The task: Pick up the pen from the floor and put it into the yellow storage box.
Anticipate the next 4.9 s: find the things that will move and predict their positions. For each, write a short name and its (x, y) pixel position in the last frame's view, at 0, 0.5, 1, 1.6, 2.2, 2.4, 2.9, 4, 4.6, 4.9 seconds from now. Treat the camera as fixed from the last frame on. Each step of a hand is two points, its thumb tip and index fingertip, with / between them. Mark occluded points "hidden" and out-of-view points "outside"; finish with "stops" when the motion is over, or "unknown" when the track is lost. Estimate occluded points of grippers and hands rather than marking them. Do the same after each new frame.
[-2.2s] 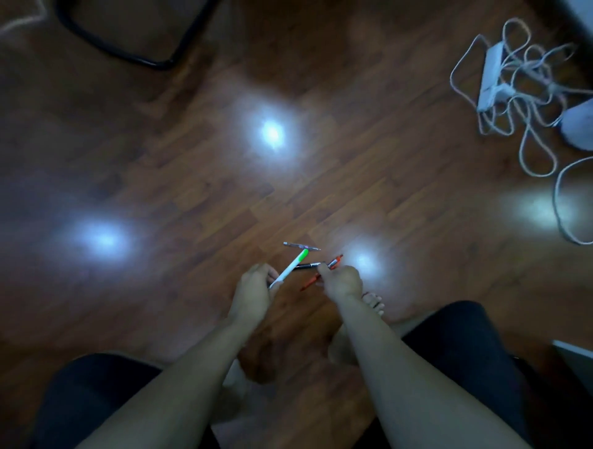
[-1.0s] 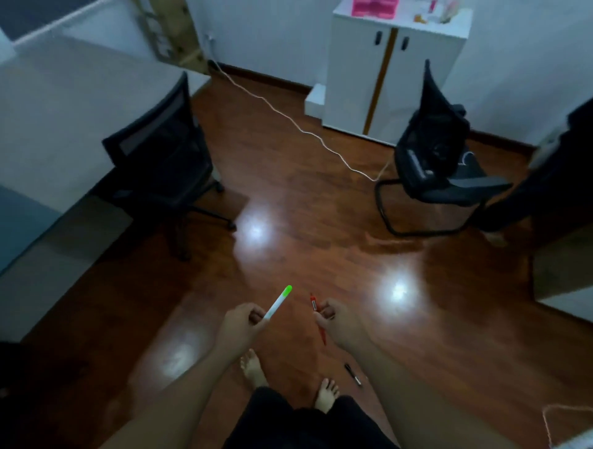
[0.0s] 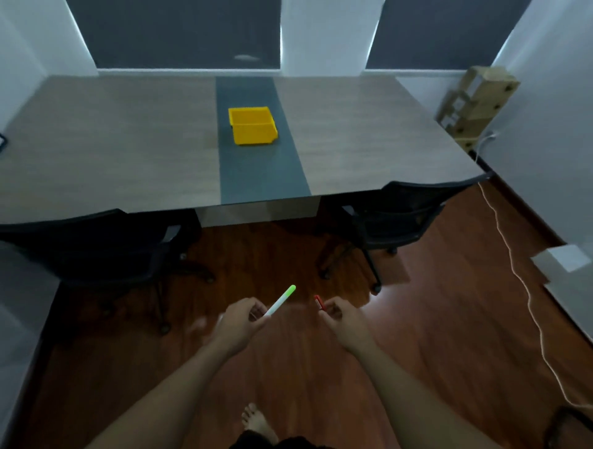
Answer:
white pen with green cap: (279, 302) (247, 227) (238, 153) (242, 118) (245, 106) (246, 111) (247, 119) hidden hidden hidden
red pen: (322, 306) (287, 233) (279, 153) (276, 123) (262, 110) (256, 111) (250, 117) hidden hidden hidden
left hand: (270, 318)/(266, 317) (238, 241)/(235, 239) (233, 166)/(229, 166) (236, 126)/(235, 126) (237, 108)/(236, 109) (239, 110)/(239, 112) (241, 115)/(240, 116) (295, 126)/(297, 127) (323, 200)/(329, 203) (348, 261)/(355, 266)
right hand: (320, 314)/(321, 310) (287, 239)/(287, 234) (280, 158)/(281, 159) (277, 124)/(277, 125) (264, 111)/(263, 111) (258, 111)/(257, 111) (255, 114)/(254, 115) (314, 137)/(317, 140) (334, 246)/(340, 247) (335, 329)/(342, 334)

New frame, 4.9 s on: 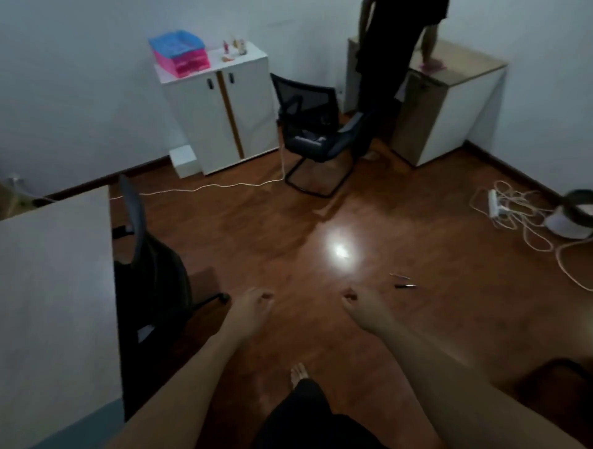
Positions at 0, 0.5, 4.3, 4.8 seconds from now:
thin silver pen: (400, 276) (400, 276) (373, 223) (314, 243)
black marker: (405, 286) (405, 286) (425, 172) (358, 182)
left hand: (273, 300)/(273, 293) (384, 253)/(383, 250) (390, 193)/(389, 195) (329, 227)/(327, 227)
right hand: (344, 300)/(342, 295) (448, 275)/(445, 271) (421, 195)/(415, 191) (355, 201)/(350, 198)

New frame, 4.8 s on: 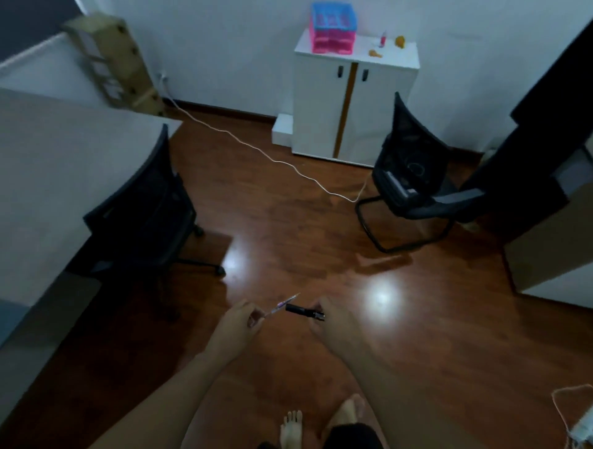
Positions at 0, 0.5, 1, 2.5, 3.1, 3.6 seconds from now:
thin silver pen: (280, 305) (159, 315) (48, 324) outside outside outside
black marker: (306, 312) (187, 302) (96, 284) outside outside outside
left hand: (261, 321)/(261, 319) (147, 337)/(150, 337) (44, 351)/(45, 345) outside outside outside
right hand: (313, 319)/(314, 310) (194, 309)/(194, 304) (101, 291)/(104, 285) outside outside outside

